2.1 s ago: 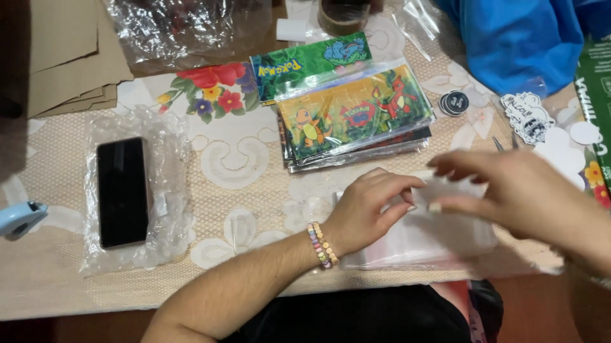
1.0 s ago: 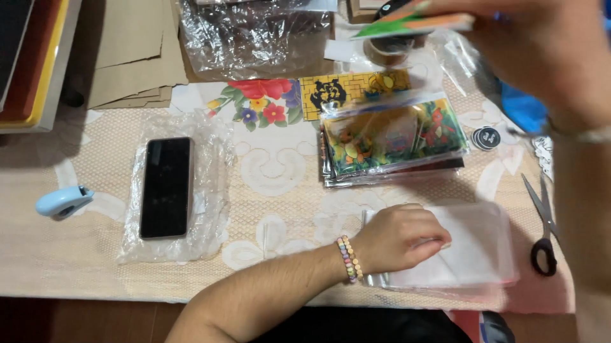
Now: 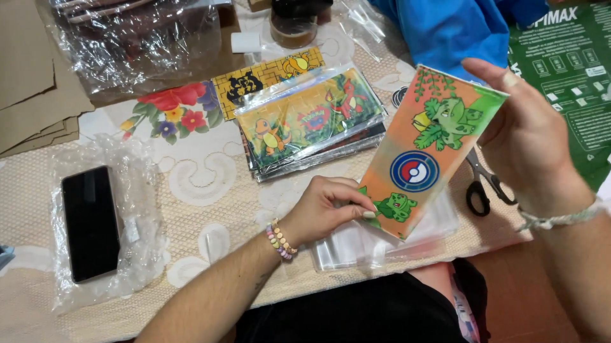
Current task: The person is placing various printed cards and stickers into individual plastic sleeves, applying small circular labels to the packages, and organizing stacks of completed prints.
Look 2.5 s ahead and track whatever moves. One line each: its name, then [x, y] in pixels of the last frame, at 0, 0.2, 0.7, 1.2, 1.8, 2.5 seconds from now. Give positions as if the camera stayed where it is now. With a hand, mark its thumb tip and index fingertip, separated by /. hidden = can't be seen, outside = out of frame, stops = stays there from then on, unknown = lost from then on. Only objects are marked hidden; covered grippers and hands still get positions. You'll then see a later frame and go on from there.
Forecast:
green and orange Bulbasaur Pokémon card: [430, 152] [428, 154] [471, 214] [496, 249] [497, 252] [452, 211]
left hand: [373, 212]/[374, 209] [372, 210]/[374, 208] [369, 200]/[374, 199] [369, 198]/[376, 196] [369, 198]/[376, 198] [378, 201]/[376, 196]
right hand: [497, 83]/[471, 68] [456, 93]/[432, 76] unknown

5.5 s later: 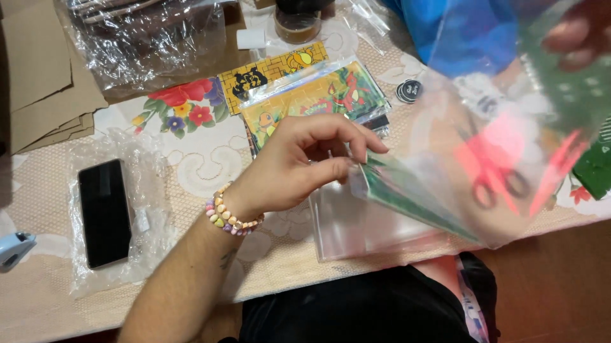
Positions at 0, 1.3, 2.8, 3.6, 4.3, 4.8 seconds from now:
green and orange Bulbasaur Pokémon card: [420, 198] [344, 197] stops
clear plastic sleeve: [449, 181] [342, 190] stops
small clear plastic bag: [433, 99] [433, 99] [432, 102] [432, 101] [420, 27] [361, 20]
left hand: [360, 164]/[363, 162] [295, 206]/[275, 159] [360, 204]/[366, 193] [361, 204]/[365, 193] [358, 205]/[366, 190] [357, 199]/[359, 191]

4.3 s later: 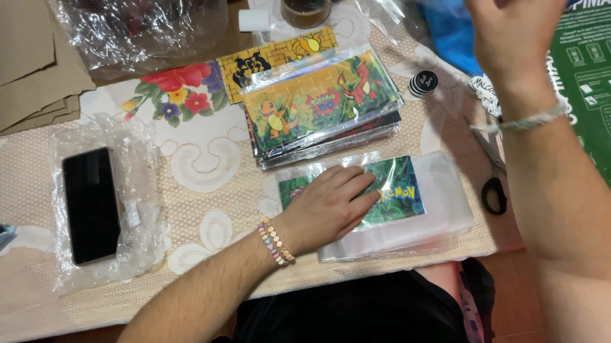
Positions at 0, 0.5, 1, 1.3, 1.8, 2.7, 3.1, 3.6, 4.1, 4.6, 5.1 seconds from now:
round black Sub Zero sticker: hidden hidden [427, 81] [431, 81] [358, 159] [349, 156] [349, 156] [349, 158] [343, 156] [341, 153] [334, 160]
small clear plastic bag: [445, 19] [377, 8] hidden hidden hidden hidden hidden hidden hidden hidden hidden
left hand: [368, 208]/[376, 193] [367, 203]/[370, 194] [369, 207]/[372, 198] [369, 209]/[372, 198] [347, 168]/[349, 154] [347, 170]/[344, 144] [346, 169]/[345, 141] [346, 171]/[344, 143] [344, 170]/[344, 143] [323, 157]/[335, 146] [317, 150]/[322, 144]
right hand: outside [397, 2]/outside [426, 86]/[432, 72] [434, 76]/[440, 72] [372, 151]/[369, 128] [360, 144]/[351, 147] [364, 144]/[352, 145] [365, 151]/[348, 150] [361, 155]/[348, 148] [359, 161]/[347, 157] [355, 176]/[348, 176]

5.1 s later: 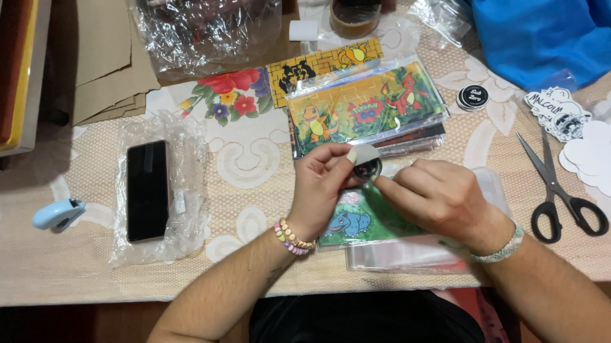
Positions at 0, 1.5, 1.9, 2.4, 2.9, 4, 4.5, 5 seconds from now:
clear plastic sleeve: [380, 210] [380, 210] [380, 210] [380, 210] [380, 210] [380, 210] [380, 210] [392, 206]
round black Sub Zero sticker: [368, 168] [462, 164] [461, 166] [463, 183] [431, 190] [425, 188] [429, 190] [432, 193]
left hand: [351, 157]/[357, 152] [390, 226]/[404, 211] [391, 226]/[405, 211] [392, 229]/[403, 213] [394, 226]/[398, 214] [392, 230]/[402, 220] [394, 227]/[388, 207] [331, 218]/[324, 209]
right hand: [389, 185]/[381, 184] [442, 217]/[464, 178] [443, 218]/[463, 183] [499, 208]/[478, 195] [488, 185]/[449, 193] [442, 195]/[476, 168] [465, 178]/[480, 157] [457, 191]/[454, 182]

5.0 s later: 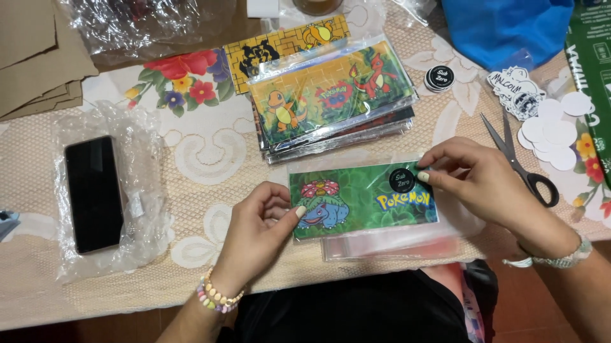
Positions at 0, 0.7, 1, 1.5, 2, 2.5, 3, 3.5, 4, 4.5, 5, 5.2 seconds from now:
green and orange Bulbasaur Pokémon card: [363, 199] [347, 162] [345, 152] [335, 123] [331, 125] [252, 83] [317, 85] [320, 96] [320, 87] stops
clear plastic sleeve: [363, 194] [347, 157] [346, 147] [335, 117] [331, 119] [258, 75] [319, 79] [322, 90] [319, 78] stops
round black Sub Zero sticker: [402, 180] [399, 147] [400, 138] [396, 128] [392, 130] [338, 102] hidden hidden hidden hidden hidden hidden
yellow Charmander Pokémon card: [287, 48] [287, 48] [287, 48] [287, 48] [287, 48] [287, 48] [287, 48] [287, 48] [275, 48] [268, 34] [361, 134] [353, 119]
left hand: [303, 212]/[295, 203] [267, 166]/[258, 155] [263, 157]/[254, 142] [297, 165]/[283, 170] [309, 165]/[293, 172] [267, 140]/[259, 150] [267, 101]/[265, 100] [270, 114]/[274, 110] [245, 108]/[235, 86] [226, 107]/[205, 70] [282, 156]/[301, 156] [297, 154]/[293, 161]
right hand: [425, 175]/[422, 167] [428, 151]/[409, 142] [412, 144]/[404, 131] [412, 128]/[407, 117] [422, 100]/[400, 100] [418, 93]/[393, 71] [396, 70]/[385, 54] [384, 71]/[399, 33] [303, 49]/[287, 23] [292, 12]/outside [383, 173]/[381, 176] [418, 139]/[431, 142]

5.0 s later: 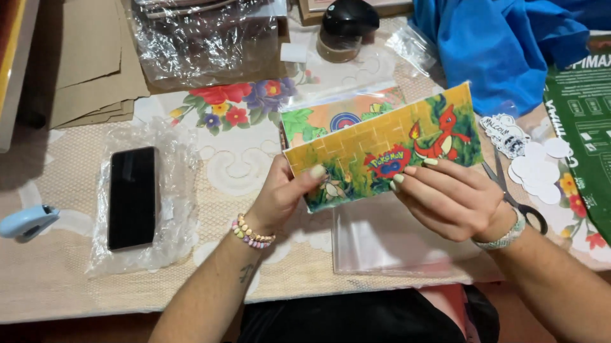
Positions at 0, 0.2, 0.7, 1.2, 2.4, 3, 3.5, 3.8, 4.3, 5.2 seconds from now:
yellow Charmander Pokémon card: [384, 149] [376, 138] [368, 162] [361, 150] [349, 137] stops
clear plastic sleeve: hidden hidden [398, 230] [403, 228] [405, 228] [290, 240] [270, 241] [241, 244] [171, 261] [314, 233]
left hand: [314, 166]/[327, 169] [325, 166]/[320, 173] [322, 164]/[321, 165] [319, 141]/[299, 109] [411, 253]/[414, 249] [232, 253]/[245, 242] [212, 255]/[223, 250] [172, 260]/[181, 251] outside/[172, 333] [377, 207]/[375, 200]
right hand: [397, 186]/[396, 188] [426, 161]/[437, 163] [465, 270]/[442, 236] [464, 270]/[455, 250] [461, 258]/[442, 237] [334, 261]/[326, 247] [328, 279]/[344, 253] [334, 283]/[358, 253] [351, 278]/[332, 241] [393, 213]/[395, 208]

